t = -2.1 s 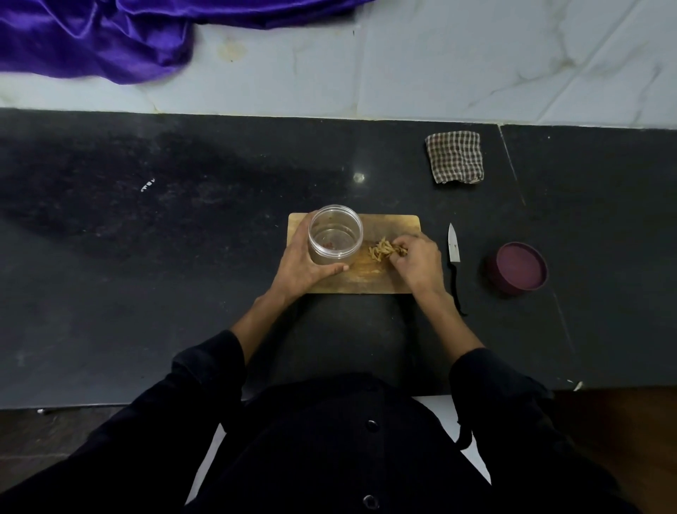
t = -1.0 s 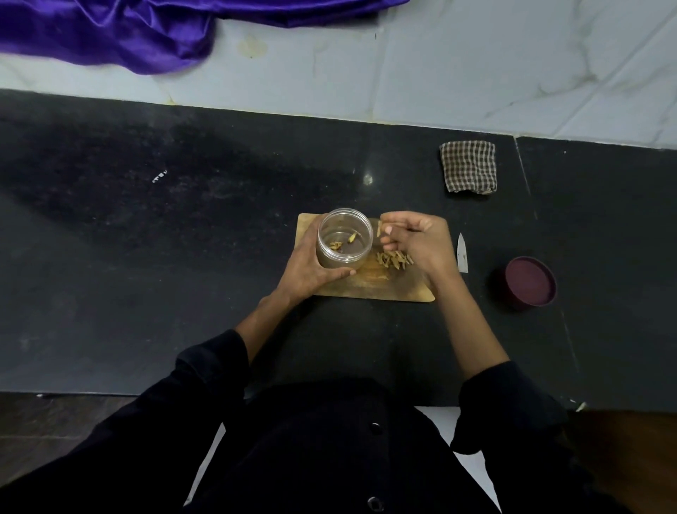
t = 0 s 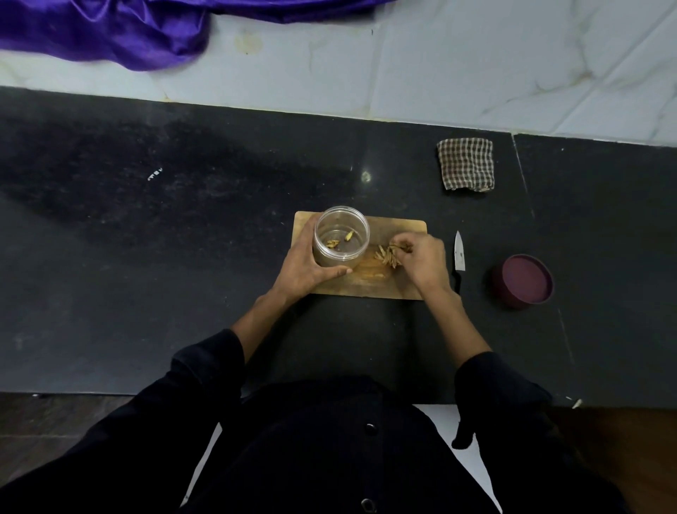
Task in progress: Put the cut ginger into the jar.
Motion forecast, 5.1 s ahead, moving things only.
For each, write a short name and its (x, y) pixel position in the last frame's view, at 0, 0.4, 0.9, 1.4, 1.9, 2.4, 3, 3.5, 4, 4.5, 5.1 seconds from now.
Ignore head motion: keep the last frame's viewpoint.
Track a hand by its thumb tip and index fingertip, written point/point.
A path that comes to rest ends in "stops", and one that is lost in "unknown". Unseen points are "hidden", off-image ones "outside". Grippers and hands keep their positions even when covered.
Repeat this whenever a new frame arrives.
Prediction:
clear jar: (341, 236) (341, 237) (340, 237) (341, 237) (341, 237) (341, 236) (340, 237) (341, 236) (341, 237) (339, 238) (388, 236)
cut ginger pieces: (389, 255) (377, 222) (390, 255) (388, 256) (379, 259) (382, 261) (373, 216) (338, 242) (338, 242) (338, 242) (383, 239)
left hand: (354, 272)/(333, 216) (355, 273)/(334, 218) (353, 272)/(333, 218) (353, 273)/(334, 218) (353, 273)/(334, 217) (353, 273)/(335, 218) (352, 274)/(334, 216) (353, 274)/(334, 218) (352, 274)/(333, 218) (354, 273)/(334, 217) (394, 271)/(380, 216)
right hand: (397, 250)/(393, 240) (373, 225)/(371, 210) (406, 238)/(392, 228) (407, 252)/(394, 239) (383, 272)/(375, 251) (391, 265)/(381, 260) (374, 217)/(373, 204) (379, 223)/(372, 214) (395, 270)/(397, 273) (354, 217)/(349, 214) (430, 249)/(428, 241)

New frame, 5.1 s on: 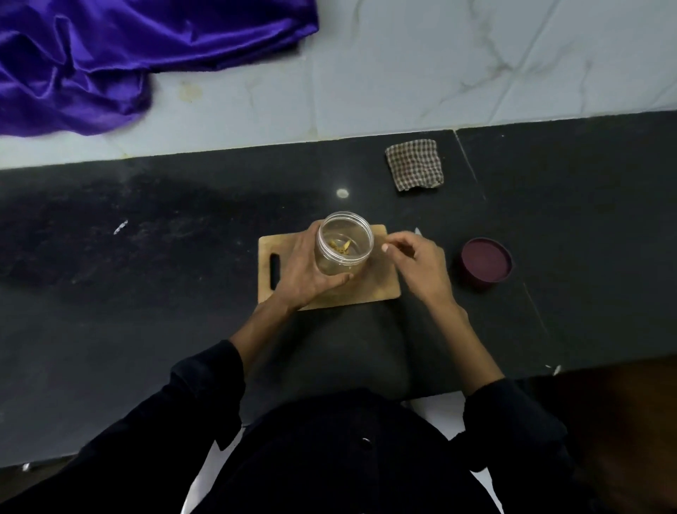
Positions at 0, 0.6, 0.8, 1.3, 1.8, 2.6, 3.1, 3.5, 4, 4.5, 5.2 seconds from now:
clear jar: (344, 244) (418, 241) (406, 242) (354, 245) (329, 247) (313, 250) (309, 249) (312, 248) (311, 250) (311, 251) (305, 259)
maroon jar lid: (486, 262) (481, 257) (480, 253) (392, 237) (351, 242) (334, 243) (330, 243) (335, 243) (333, 244) (332, 243) (319, 246)
cut ginger pieces: (340, 247) (409, 251) (397, 251) hidden hidden hidden hidden hidden hidden hidden hidden
left hand: (355, 275)/(334, 226) (427, 272)/(418, 215) (414, 274)/(401, 212) (361, 281)/(351, 213) (329, 283)/(323, 214) (316, 285)/(310, 216) (315, 284)/(309, 217) (317, 284)/(313, 218) (317, 284)/(312, 218) (318, 285)/(312, 219) (316, 291)/(301, 228)
right hand: (385, 248)/(383, 241) (462, 277)/(481, 235) (462, 264)/(485, 228) (390, 245)/(387, 204) (344, 243)/(352, 213) (333, 264)/(334, 210) (334, 256)/(337, 207) (336, 239)/(339, 206) (333, 247)/(337, 208) (330, 262)/(332, 205) (312, 270)/(313, 211)

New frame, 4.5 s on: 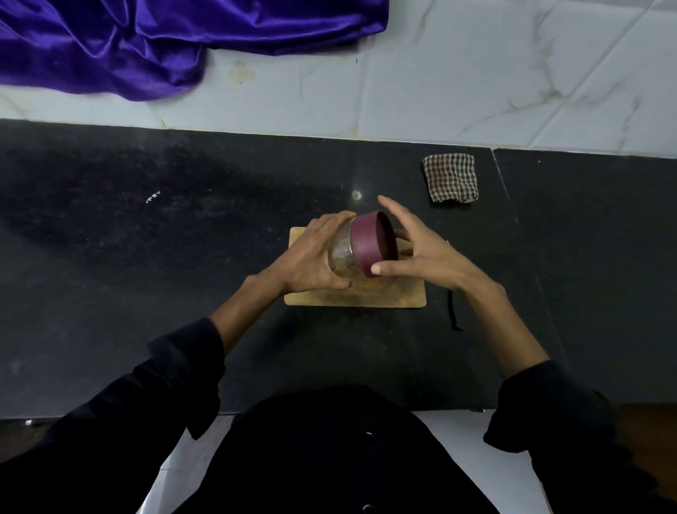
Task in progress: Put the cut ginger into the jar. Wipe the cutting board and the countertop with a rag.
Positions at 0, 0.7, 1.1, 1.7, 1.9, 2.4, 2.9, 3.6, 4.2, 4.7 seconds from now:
clear jar: (346, 249) (337, 255) (315, 205) (335, 167) stops
maroon jar lid: (373, 244) (359, 246) (328, 184) (339, 141) stops
checkered rag: (451, 178) (451, 178) (451, 178) (451, 178) (451, 178) (451, 178) (452, 178) (451, 177) (397, 226) (333, 214)
left hand: (354, 283)/(355, 217) (349, 289)/(342, 224) (336, 224)/(313, 174) (320, 187)/(299, 152) (317, 199)/(301, 164) (383, 226)/(384, 193) (421, 206)/(424, 166) (400, 217)/(404, 187) (302, 249)/(288, 242) (302, 253)/(289, 250)
right hand: (372, 263)/(377, 206) (351, 268)/(356, 210) (313, 211)/(339, 166) (325, 165)/(353, 124) (333, 175)/(361, 127) (423, 215)/(442, 186) (461, 180)/(467, 186) (457, 177)/(452, 169) (394, 224)/(391, 217) (353, 229)/(336, 209)

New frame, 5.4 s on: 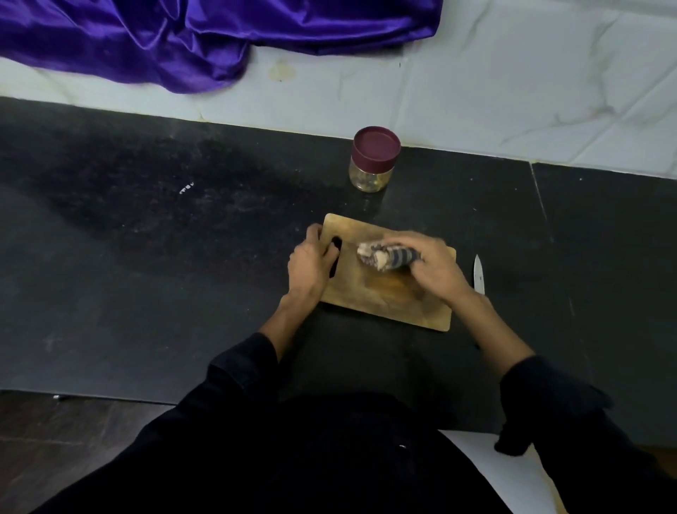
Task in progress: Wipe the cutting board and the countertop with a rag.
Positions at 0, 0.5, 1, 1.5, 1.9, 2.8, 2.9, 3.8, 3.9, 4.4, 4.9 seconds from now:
checkered rag: (387, 255) (364, 279) (347, 237) (382, 197) (337, 266) (359, 232) (346, 212) (310, 263) (343, 269) (338, 220) (331, 232)
wooden cutting board: (387, 272) (356, 253) (342, 227) (339, 227) (327, 221) (270, 214) stops
left hand: (334, 243)/(325, 234) (294, 234)/(291, 220) (275, 220)/(267, 203) (272, 219)/(263, 200) (257, 228)/(251, 213) (225, 238)/(226, 233) (227, 241)/(228, 237) (272, 272)/(274, 244) stops
right hand: (413, 258)/(381, 237) (388, 282)/(346, 275) (374, 248)/(337, 229) (408, 208)/(385, 185) (363, 268)/(333, 255) (364, 226)/(353, 215) (364, 218)/(344, 205) (335, 252)/(312, 259) (359, 251)/(339, 261) (360, 224)/(339, 214) (353, 231)/(334, 233)

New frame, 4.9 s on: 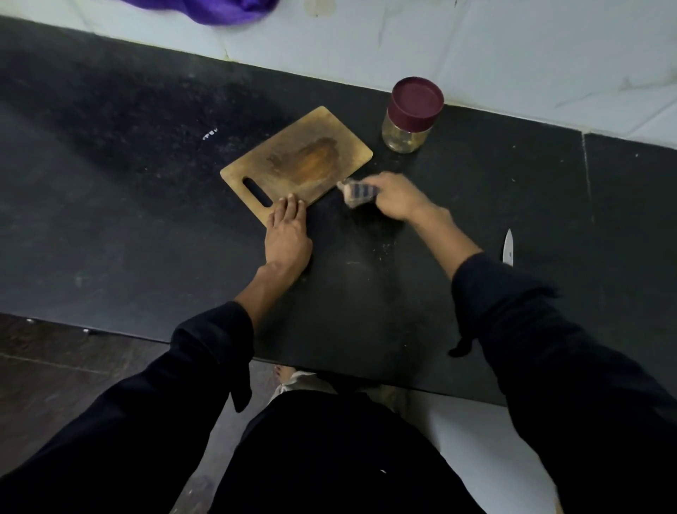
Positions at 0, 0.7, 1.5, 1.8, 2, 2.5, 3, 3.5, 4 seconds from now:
checkered rag: (359, 193) (303, 255) (388, 279) (443, 207) (437, 212) (405, 332) (485, 418) (498, 312) (517, 247)
left hand: (295, 233)/(297, 196) (264, 256)/(290, 239) (306, 263)/(338, 255) (320, 261)/(352, 256) (333, 260)/(362, 258) (367, 284)/(394, 269) (417, 309)/(444, 308) (428, 278)/(455, 269) (448, 231)/(468, 196)
right hand: (383, 194)/(362, 194) (330, 254)/(306, 254) (415, 271)/(389, 273) (464, 207)/(449, 210) (454, 225)/(440, 213) (428, 339)/(402, 324) (500, 409)/(487, 410) (521, 316)/(501, 303) (537, 230)/(521, 230)

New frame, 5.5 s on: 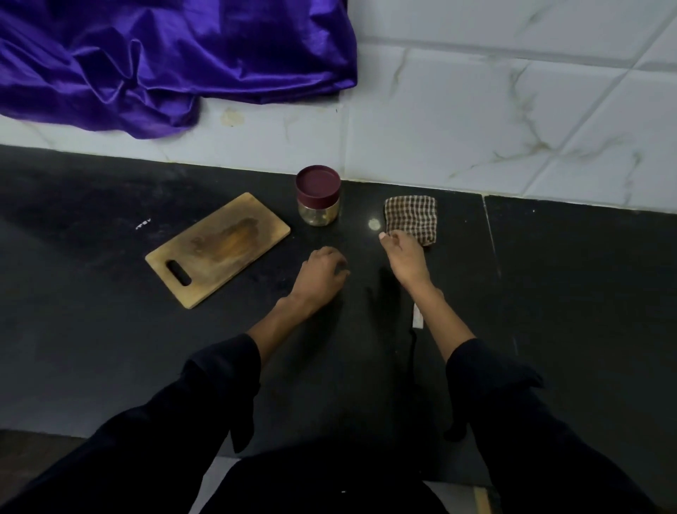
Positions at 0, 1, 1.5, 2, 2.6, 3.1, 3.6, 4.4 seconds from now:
wooden cutting board: (219, 249) (215, 247) (203, 249) (272, 273) (297, 292) stops
black-handled knife: (417, 330) (417, 330) (417, 330) (417, 330) (417, 330) (417, 330) (415, 331) (393, 292)
left hand: (341, 273)/(341, 262) (181, 279)/(164, 281) (156, 283)/(142, 280) (218, 282)/(208, 266) (242, 291)/(236, 277) (246, 282)/(238, 262) (347, 306)/(344, 269) (329, 296)/(324, 259)
right hand: (376, 237)/(382, 253) (278, 225)/(279, 217) (271, 232)/(271, 222) (344, 286)/(344, 277) (359, 317)/(356, 311) (363, 318)/(353, 317) (412, 339)/(435, 336) (389, 299)/(408, 295)

